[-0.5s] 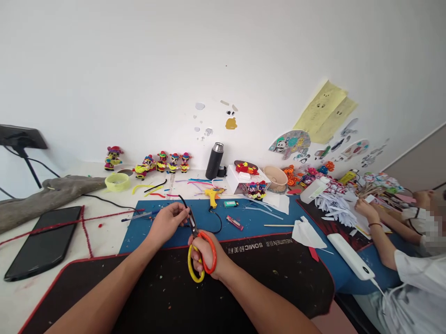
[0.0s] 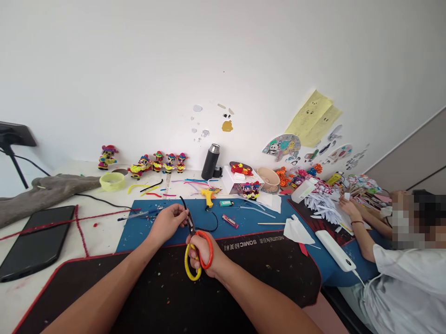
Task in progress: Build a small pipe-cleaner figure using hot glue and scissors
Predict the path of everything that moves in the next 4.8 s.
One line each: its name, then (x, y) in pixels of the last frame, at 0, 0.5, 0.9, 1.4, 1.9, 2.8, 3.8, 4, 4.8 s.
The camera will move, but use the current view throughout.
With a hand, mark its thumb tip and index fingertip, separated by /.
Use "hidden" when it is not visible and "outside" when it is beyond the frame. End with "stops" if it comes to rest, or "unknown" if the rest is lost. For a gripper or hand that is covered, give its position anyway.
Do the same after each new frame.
scissors with red and yellow handles: (195, 241) (194, 240) (195, 239) (195, 239) (195, 240) (193, 249) (189, 262) stops
black pipe cleaner: (185, 205) (187, 206) (187, 205) (189, 206) (190, 207) (160, 211) hidden hidden hidden
left hand: (193, 208)/(187, 216) (194, 210)/(188, 216) (193, 211)/(188, 216) (191, 212)/(188, 215) (192, 212)/(189, 216) (163, 218)/(149, 224) (201, 193)/(200, 190) (203, 191)/(201, 189) (201, 194)/(202, 195)
right hand: (189, 242)/(186, 241) (187, 240)/(187, 241) (189, 242)/(187, 240) (188, 242)/(188, 241) (187, 240)/(187, 241) (179, 253)/(186, 261) (173, 244)/(171, 247) (171, 246)/(170, 249) (171, 247)/(172, 250)

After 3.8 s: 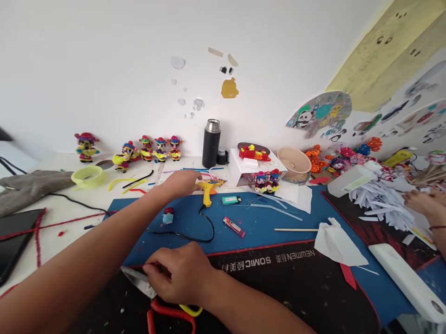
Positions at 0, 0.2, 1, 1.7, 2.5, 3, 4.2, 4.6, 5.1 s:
tiny black pipe-cleaner piece: hidden hidden hidden hidden (150, 210) (160, 214) stops
left hand: (200, 187)/(200, 181) (203, 184)/(202, 181) (200, 188)/(202, 188) (187, 195)/(187, 198) (146, 212)/(150, 218) (156, 216)/(158, 217) (160, 216)/(161, 223) stops
right hand: (145, 268)/(146, 269) (139, 275)/(144, 273) (134, 280)/(143, 277) (141, 280)/(147, 276) (154, 201)/(156, 209) (164, 208)/(165, 209) (160, 215)/(160, 217) (162, 213)/(164, 217) (162, 214)/(165, 218)

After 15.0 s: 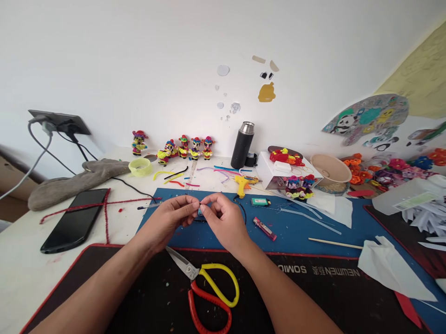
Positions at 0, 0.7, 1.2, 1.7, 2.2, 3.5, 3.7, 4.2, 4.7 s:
tiny black pipe-cleaner piece: (200, 204) (200, 204) (200, 205) (213, 204) hidden hidden hidden hidden hidden
right hand: (202, 205)/(202, 207) (202, 206)/(201, 207) (201, 207)/(201, 207) (212, 204)/(214, 205) (224, 215)/(220, 214) stops

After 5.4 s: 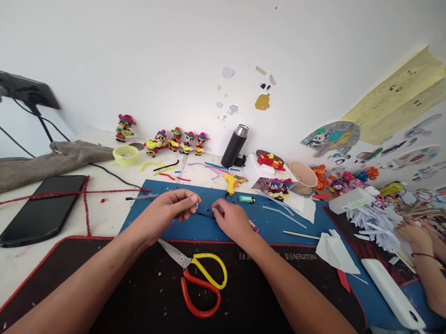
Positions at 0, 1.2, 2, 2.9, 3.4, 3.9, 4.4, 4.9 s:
tiny black pipe-cleaner piece: (208, 212) (208, 212) (209, 207) (201, 207) (188, 224) (171, 247) hidden hidden
left hand: (203, 197)/(196, 206) (205, 200)/(199, 210) (205, 199)/(198, 210) (185, 186)/(199, 190) (174, 187)/(198, 187) (153, 206)/(184, 197) (147, 208)/(180, 199) (149, 206)/(183, 200)
right hand: (215, 209)/(212, 208) (212, 206)/(211, 207) (211, 206)/(209, 207) (202, 206)/(204, 209) (184, 226)/(183, 227) (185, 239)/(179, 240) (176, 262)/(163, 254) (174, 263)/(162, 253)

